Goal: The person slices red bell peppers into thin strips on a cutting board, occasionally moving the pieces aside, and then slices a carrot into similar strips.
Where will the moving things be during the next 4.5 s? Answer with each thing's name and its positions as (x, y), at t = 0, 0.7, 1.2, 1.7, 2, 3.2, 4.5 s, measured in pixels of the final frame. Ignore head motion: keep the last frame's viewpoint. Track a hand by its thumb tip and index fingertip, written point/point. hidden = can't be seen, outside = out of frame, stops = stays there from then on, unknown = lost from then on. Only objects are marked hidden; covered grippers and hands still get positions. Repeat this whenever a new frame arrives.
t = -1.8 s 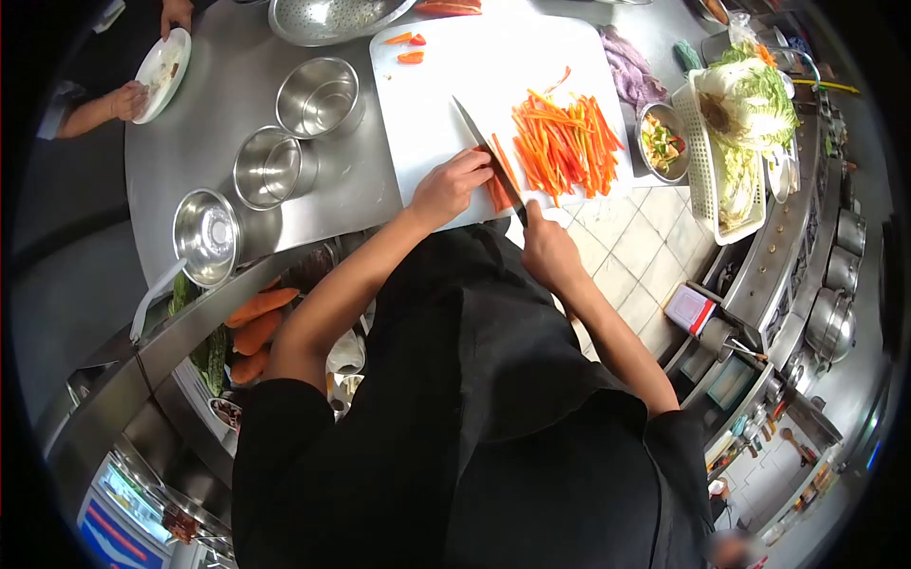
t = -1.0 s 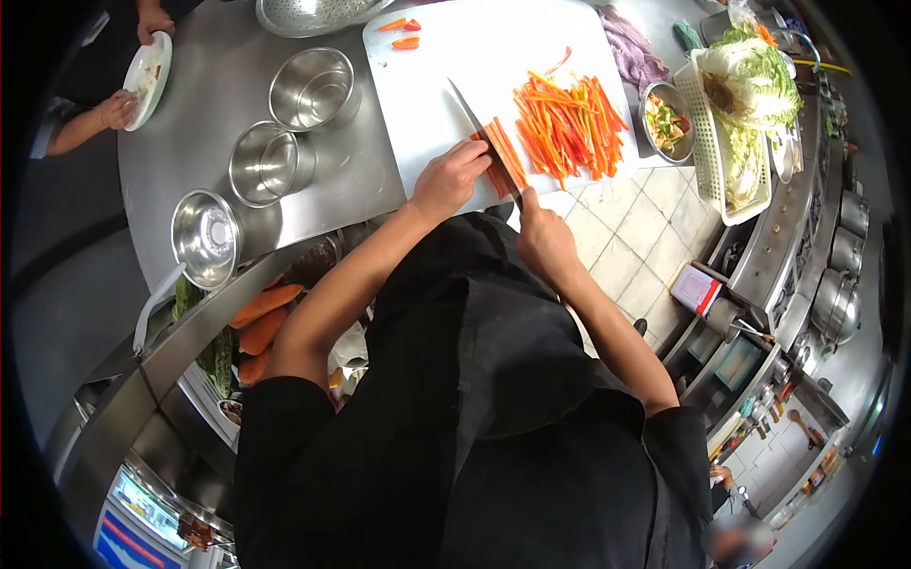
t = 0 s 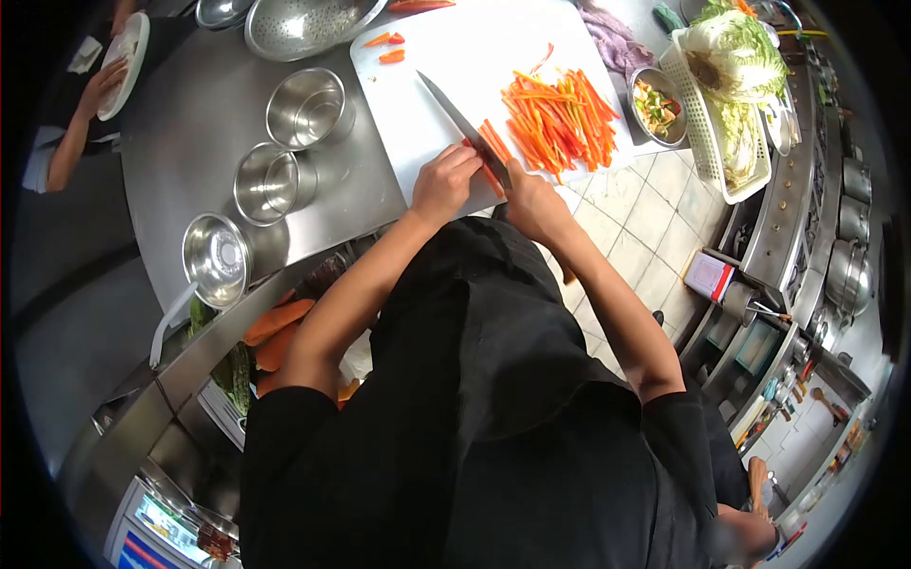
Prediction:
chef's knife: (478, 145) (555, 123) (560, 103) (528, 172) (544, 176) (495, 174) (513, 138)
red bell pepper piece: (487, 172) (520, 166) hidden hidden hidden hidden hidden
red bell pepper piece: (420, 4) (420, 4) (420, 4) outside outside (424, 137) (458, 150)
small red pepper tip: hidden hidden hidden hidden hidden (438, 125) (407, 66)
left hand: (470, 165)/(479, 159) (509, 156)/(519, 154) (603, 148)/(590, 129) (424, 8)/(428, 7) outside (407, 165)/(436, 138) (438, 164)/(452, 155)
right hand: (511, 194)/(515, 175) (567, 172)/(572, 144) (613, 171)/(622, 158) (573, 214)/(580, 201) (577, 227)/(583, 213) (551, 217)/(549, 207) (553, 200)/(556, 176)

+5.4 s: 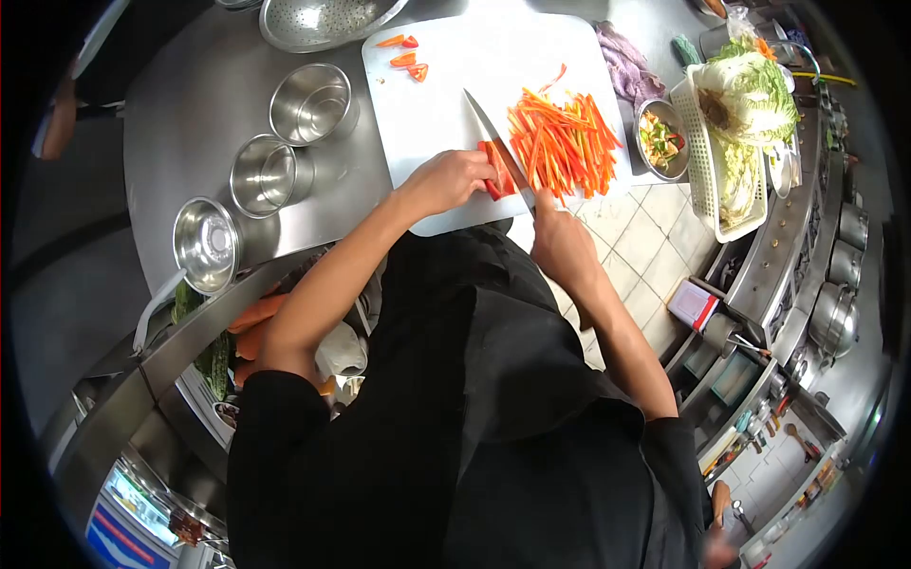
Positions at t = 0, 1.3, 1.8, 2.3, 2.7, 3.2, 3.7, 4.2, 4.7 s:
chef's knife: (507, 161) (504, 161) (507, 181) (499, 171) (499, 176) (495, 188) (482, 173) (480, 177) (478, 181)
red bell pepper piece: (495, 171) (497, 174) (491, 176) (487, 173) (481, 173) (475, 176) (469, 177) stops
left hand: (485, 189)/(493, 183) (478, 180)/(490, 182) (475, 181)/(482, 178) (471, 182)/(480, 178) (469, 176)/(476, 172) (461, 173)/(468, 170) (453, 175)/(463, 171) (449, 174)/(459, 171) (445, 177)/(455, 173)
right hand: (540, 221)/(544, 206) (532, 226)/(536, 199) (535, 240)/(538, 221) (531, 228)/(533, 208) (533, 236)/(534, 220) (524, 248)/(530, 235) (518, 234)/(521, 220) unknown

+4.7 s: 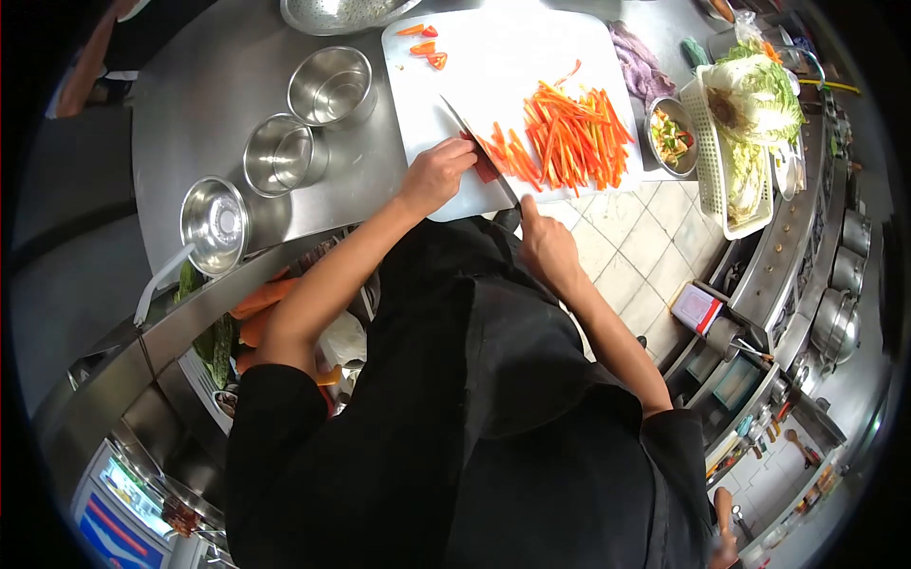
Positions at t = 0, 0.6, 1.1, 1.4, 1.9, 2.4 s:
chef's knife: (494, 168) (500, 178) (483, 158) (484, 164) (479, 156) (584, 144)
left hand: (462, 162)/(472, 159) (459, 164)/(469, 158) (458, 166)/(467, 160) (459, 164)/(467, 160) (460, 162)/(469, 159) (554, 149)/(567, 143)
right hand: (529, 224)/(530, 211) (536, 235)/(540, 223) (518, 211)/(522, 195) (519, 225)/(525, 208) (508, 206)/(515, 188) (601, 212)/(614, 186)

